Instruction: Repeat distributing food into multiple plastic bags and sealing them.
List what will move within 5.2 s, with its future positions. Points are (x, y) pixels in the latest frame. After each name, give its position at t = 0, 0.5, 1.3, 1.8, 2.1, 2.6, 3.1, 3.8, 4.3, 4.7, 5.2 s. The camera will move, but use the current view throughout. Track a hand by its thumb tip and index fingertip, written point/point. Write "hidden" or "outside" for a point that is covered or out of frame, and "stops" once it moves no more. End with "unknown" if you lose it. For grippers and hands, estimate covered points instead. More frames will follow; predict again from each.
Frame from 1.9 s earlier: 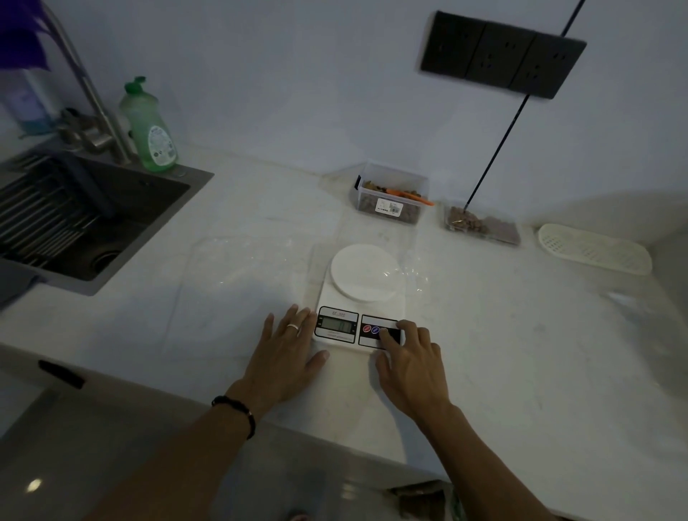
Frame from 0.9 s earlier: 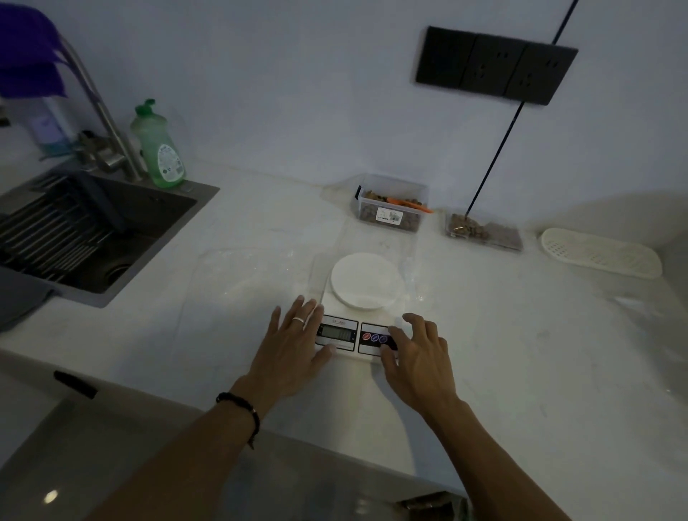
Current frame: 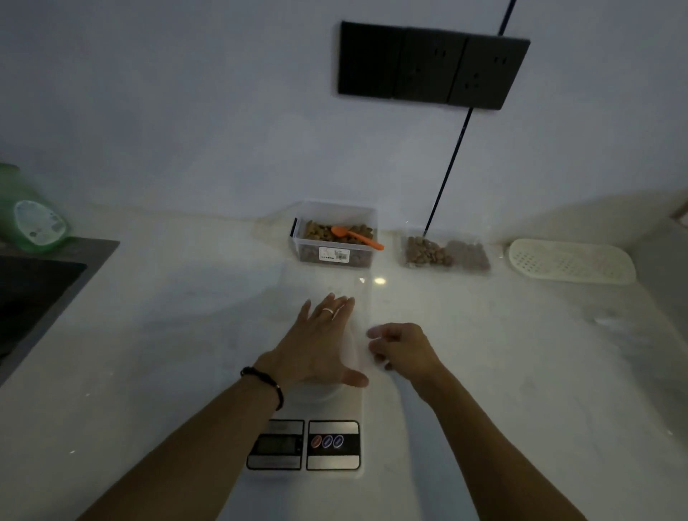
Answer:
orange plastic spoon: (356, 236) (356, 236) (354, 234) (355, 230) (356, 236) (351, 237) (368, 224) (347, 217) (360, 229) (339, 230) (358, 222)
clear plastic zip bag: (353, 348) (355, 319) (319, 269) (312, 261) (308, 253) (299, 246) (313, 235) (314, 234) (305, 230) (295, 232) (307, 229)
left hand: (368, 380)/(352, 293) (382, 337)/(351, 272) (339, 275)/(311, 243) (329, 264)/(303, 238) (324, 259)/(299, 232) (313, 253)/(287, 226) (327, 246)/(302, 225) (328, 239)/(299, 219) (318, 240)/(290, 219) (310, 238)/(277, 217) (318, 240)/(291, 218)
right hand: (374, 347)/(369, 338) (360, 304)/(370, 317) (369, 250)/(368, 240) (375, 231)/(365, 230) (374, 229)/(365, 234) (371, 238)/(361, 234) (392, 230)/(384, 225) (382, 208)/(370, 205) (384, 220)/(370, 226) (356, 232)/(347, 229) (380, 231)/(373, 224)

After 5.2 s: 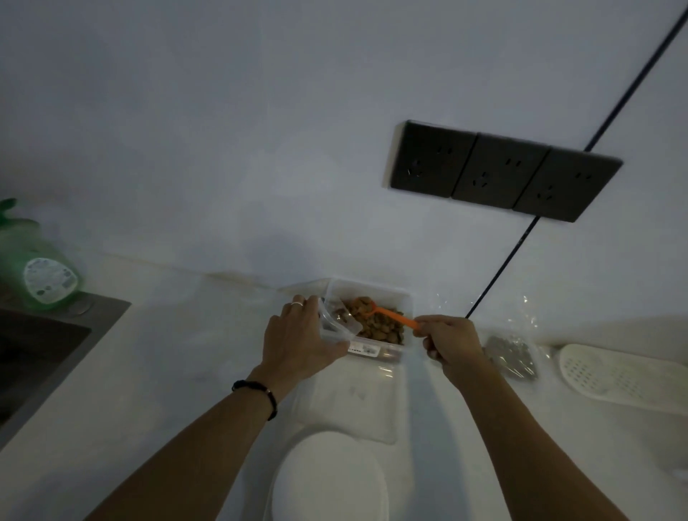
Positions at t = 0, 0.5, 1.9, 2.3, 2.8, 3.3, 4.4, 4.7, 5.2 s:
orange plastic spoon: (393, 316) (390, 319) (376, 321) (398, 319) (387, 323) (408, 314) (387, 314) (386, 292) (386, 309)
clear plastic zip bag: (337, 319) (347, 321) (318, 322) (337, 319) (350, 323) (332, 321) (331, 316) (338, 310) (349, 318)
left hand: (349, 340)/(321, 309) (364, 335)/(335, 305) (335, 342)/(305, 307) (343, 342)/(321, 316) (363, 334)/(333, 305) (344, 342)/(312, 319) (342, 337)/(317, 304) (350, 328)/(325, 300) (366, 330)/(340, 301)
right hand: (420, 335)/(413, 325) (421, 314)/(406, 312) (400, 331)/(390, 326) (424, 336)/(418, 327) (416, 321)/(403, 317) (434, 318)/(426, 311) (415, 332)/(407, 325) (425, 305)/(414, 299) (424, 310)/(411, 305)

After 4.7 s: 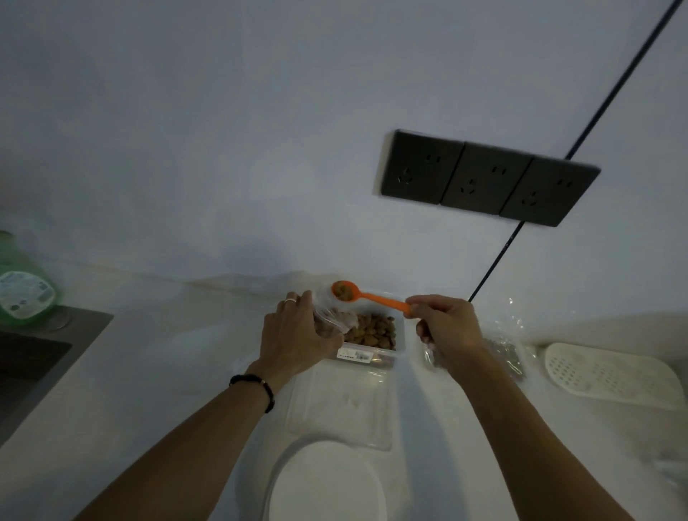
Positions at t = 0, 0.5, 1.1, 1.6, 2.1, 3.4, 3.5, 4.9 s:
orange plastic spoon: (380, 299) (379, 313) (463, 427) (446, 480) (433, 459) (454, 494) stops
clear plastic zip bag: (331, 317) (343, 325) (394, 395) (376, 501) (368, 494) outside outside (378, 492)
left hand: (343, 335)/(317, 308) (360, 337)/(333, 308) (417, 439)/(394, 376) outside/(427, 436) outside/(362, 431) outside outside (427, 468)/(422, 420)
right hand: (417, 310)/(407, 304) (417, 315)/(404, 311) (506, 465)/(501, 465) (472, 493)/(455, 507) (443, 504)/(429, 496) outside outside (427, 513)/(436, 481)

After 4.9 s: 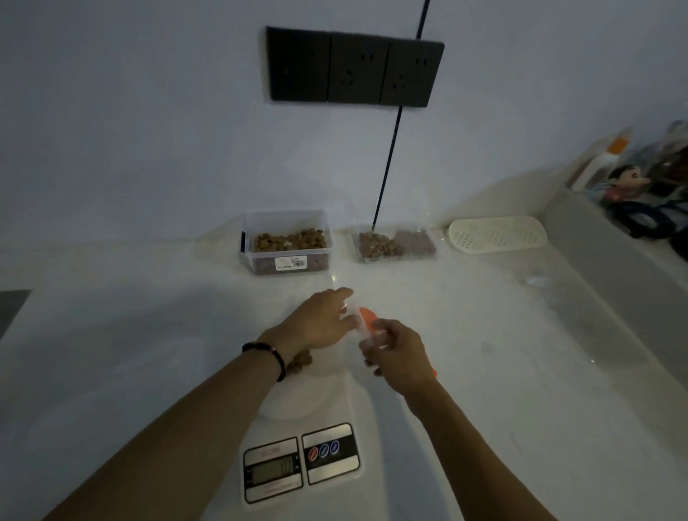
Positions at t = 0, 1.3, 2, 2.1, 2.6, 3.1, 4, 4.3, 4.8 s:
clear plastic zip bag: (328, 346) (412, 298) (467, 290) (461, 287) (411, 233) (402, 237) stops
left hand: (361, 316)/(353, 289) (427, 240)/(416, 247) (477, 226)/(472, 231) (472, 220)/(470, 225) (378, 197)/(380, 206) (377, 233)/(373, 213) (479, 275)/(470, 248) (549, 296)/(529, 270) (554, 280)/(563, 280)
right hand: (366, 344)/(370, 324) (431, 228)/(431, 246) (493, 209)/(487, 231) (496, 205)/(484, 229) (450, 243)/(450, 239) (424, 219)/(432, 212) (516, 272)/(524, 255) (566, 326)/(577, 306) (584, 305)/(595, 283)

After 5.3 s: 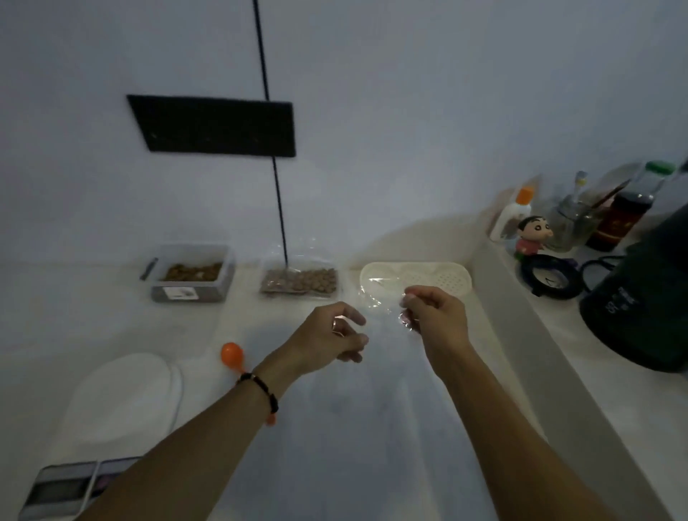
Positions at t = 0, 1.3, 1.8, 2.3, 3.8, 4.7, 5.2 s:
orange plastic spoon: (245, 376) (245, 376) (245, 376) (245, 376) (241, 370) (213, 337) (207, 299)
clear plastic zip bag: (382, 317) (132, 393) (102, 407) (102, 407) (175, 385) (184, 356) (147, 326)
left hand: (367, 338)/(363, 326) (70, 387)/(88, 375) outside/(16, 487) outside/(16, 491) (165, 412)/(164, 344) (186, 383)/(178, 318) (146, 342)/(136, 297)
right hand: (405, 303)/(403, 295) (184, 390)/(210, 370) outside/(129, 490) (113, 512)/(124, 469) (238, 376)/(245, 373) (188, 358)/(197, 369) (210, 316)/(202, 326)

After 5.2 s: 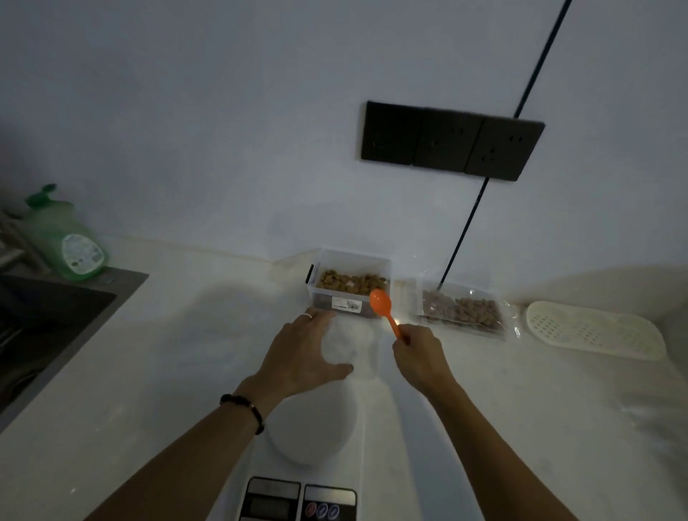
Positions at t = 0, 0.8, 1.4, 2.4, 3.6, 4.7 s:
orange plastic spoon: (391, 320) (358, 291) (366, 279) (357, 273) (366, 278) (374, 276)
clear plastic zip bag: (341, 342) (311, 308) (319, 289) (322, 282) (320, 278) (315, 279)
left hand: (356, 363)/(338, 310) (326, 317)/(304, 284) (336, 302)/(312, 277) (339, 284)/(310, 255) (333, 293)/(309, 267) (330, 291)/(303, 263)
right hand: (403, 342)/(393, 350) (356, 286)/(355, 288) (388, 288)/(376, 280) (380, 269)/(363, 266) (382, 288)/(375, 280) (386, 275)/(374, 273)

